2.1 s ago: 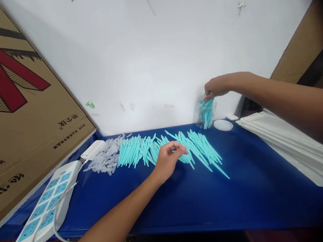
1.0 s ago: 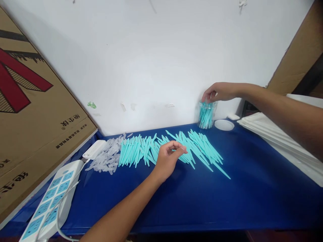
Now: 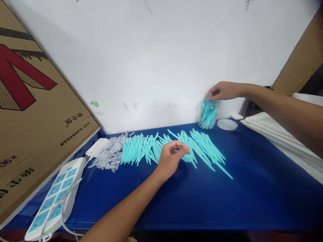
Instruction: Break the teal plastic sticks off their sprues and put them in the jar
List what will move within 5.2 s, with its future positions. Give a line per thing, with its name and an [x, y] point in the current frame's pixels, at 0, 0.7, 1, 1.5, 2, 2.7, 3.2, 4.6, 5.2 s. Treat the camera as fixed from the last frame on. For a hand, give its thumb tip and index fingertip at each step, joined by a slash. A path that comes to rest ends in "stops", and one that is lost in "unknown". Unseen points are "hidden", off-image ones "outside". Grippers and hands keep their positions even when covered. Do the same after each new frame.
bunch of teal plastic sticks: [209, 147] [209, 147] [209, 147] [209, 147] [205, 142] [209, 125] [211, 146] hidden [198, 131]
left hand: [190, 146]/[188, 152] [190, 146]/[189, 152] [186, 143]/[184, 149] [176, 136]/[173, 143] [178, 138]/[175, 145] [182, 141]/[179, 146] [179, 139]/[177, 144] [136, 113]/[137, 120] [124, 141]/[119, 140]
right hand: [209, 101]/[208, 102] [210, 107]/[211, 106] [207, 102]/[211, 101] [195, 144]/[212, 151] [203, 144]/[204, 144] [200, 127]/[201, 134] [198, 149]/[195, 147] unknown

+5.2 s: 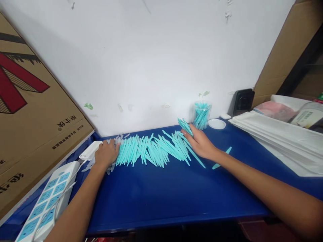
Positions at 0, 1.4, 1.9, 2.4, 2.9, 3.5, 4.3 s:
bunch of teal plastic sticks: [188, 130] [186, 135] [187, 134] [186, 135] [186, 136] [189, 133] [185, 137]
handful of clear plastic caps: [107, 156] [150, 137] [160, 142] [159, 143] [157, 144] [158, 144] [161, 146]
left hand: [119, 143]/[114, 142] [150, 134]/[148, 142] [165, 140]/[164, 147] [164, 141]/[163, 149] [163, 140]/[161, 149] [164, 139]/[161, 149] [168, 143]/[165, 153]
right hand: [183, 131]/[184, 134] [180, 138]/[182, 145] [181, 141]/[187, 147] [180, 142]/[185, 147] [180, 142]/[185, 147] [182, 144]/[183, 144] [179, 148]/[183, 147]

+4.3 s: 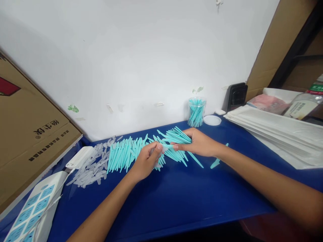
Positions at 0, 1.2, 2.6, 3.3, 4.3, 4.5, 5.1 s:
bunch of teal plastic sticks: [181, 138] [180, 136] [179, 148] [180, 150] [180, 146] [180, 146] [184, 140]
handful of clear plastic caps: [155, 149] [146, 144] [150, 146] hidden [150, 150] [149, 150] [144, 162]
left hand: [162, 145]/[160, 156] [153, 140]/[152, 146] [155, 145]/[155, 147] [161, 149]/[160, 151] [153, 140]/[156, 142] [153, 142]/[157, 142] [153, 167]/[143, 172]
right hand: [174, 150]/[179, 149] [174, 141]/[180, 144] [182, 156]/[181, 158] [180, 157]/[180, 160] [176, 148]/[178, 154] [176, 147]/[178, 152] [177, 136]/[180, 145]

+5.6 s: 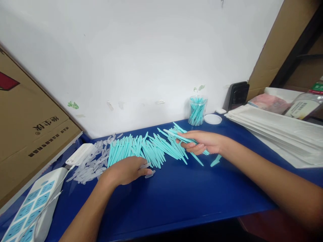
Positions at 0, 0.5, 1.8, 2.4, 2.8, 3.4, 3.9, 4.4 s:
bunch of teal plastic sticks: [184, 138] [182, 141] [179, 142] [179, 141] [179, 141] [179, 141] [178, 144] [177, 144]
handful of clear plastic caps: [144, 166] [150, 171] [147, 147] [147, 149] hidden hidden hidden hidden
single clear plastic cap: [150, 174] [157, 173] [157, 168] stops
left hand: [152, 170]/[141, 175] [153, 175]/[144, 181] [155, 143]/[153, 151] [157, 145]/[155, 153] [154, 146]/[153, 148] [151, 145]/[151, 145] [157, 149]/[160, 149] [158, 150]/[159, 149]
right hand: [177, 134]/[179, 144] [176, 137]/[180, 146] [175, 149]/[181, 152] [175, 148]/[179, 148] [175, 147]/[182, 150] [175, 148]/[184, 150] [173, 152]/[179, 152] [173, 152]/[177, 152]

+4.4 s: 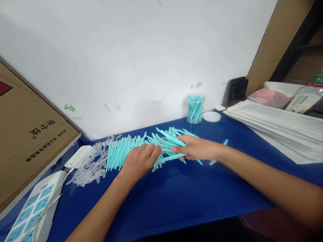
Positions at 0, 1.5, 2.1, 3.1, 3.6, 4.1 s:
handful of clear plastic caps: hidden [148, 155] [150, 159] [146, 152] [147, 148] [147, 149]
left hand: [156, 150]/[157, 149] [159, 155]/[153, 166] [163, 159]/[153, 172] [152, 144]/[156, 151] [154, 144]/[157, 150] [154, 143]/[152, 156]
right hand: [170, 152]/[175, 152] [173, 153]/[176, 149] [171, 159]/[174, 157] [171, 148]/[176, 148] [171, 149]/[179, 149] [171, 146]/[181, 150]

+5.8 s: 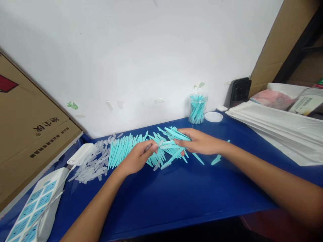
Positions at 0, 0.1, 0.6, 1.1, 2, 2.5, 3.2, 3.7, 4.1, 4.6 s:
bunch of teal plastic sticks: [177, 139] [177, 139] [177, 141] [178, 141] [174, 146] [176, 142] [177, 140] [176, 142] stops
left hand: [158, 146]/[155, 155] [159, 147]/[155, 157] [159, 148]/[150, 157] [158, 149]/[150, 158] [160, 147]/[155, 157] [157, 144]/[154, 151] [155, 141]/[159, 146] [158, 144]/[156, 148] stops
right hand: [174, 144]/[177, 145] [174, 145]/[177, 146] [174, 147]/[181, 147] [174, 148]/[181, 148] [172, 152]/[175, 148] [174, 147]/[172, 142] [174, 147]/[171, 139] [174, 150]/[177, 147] stops

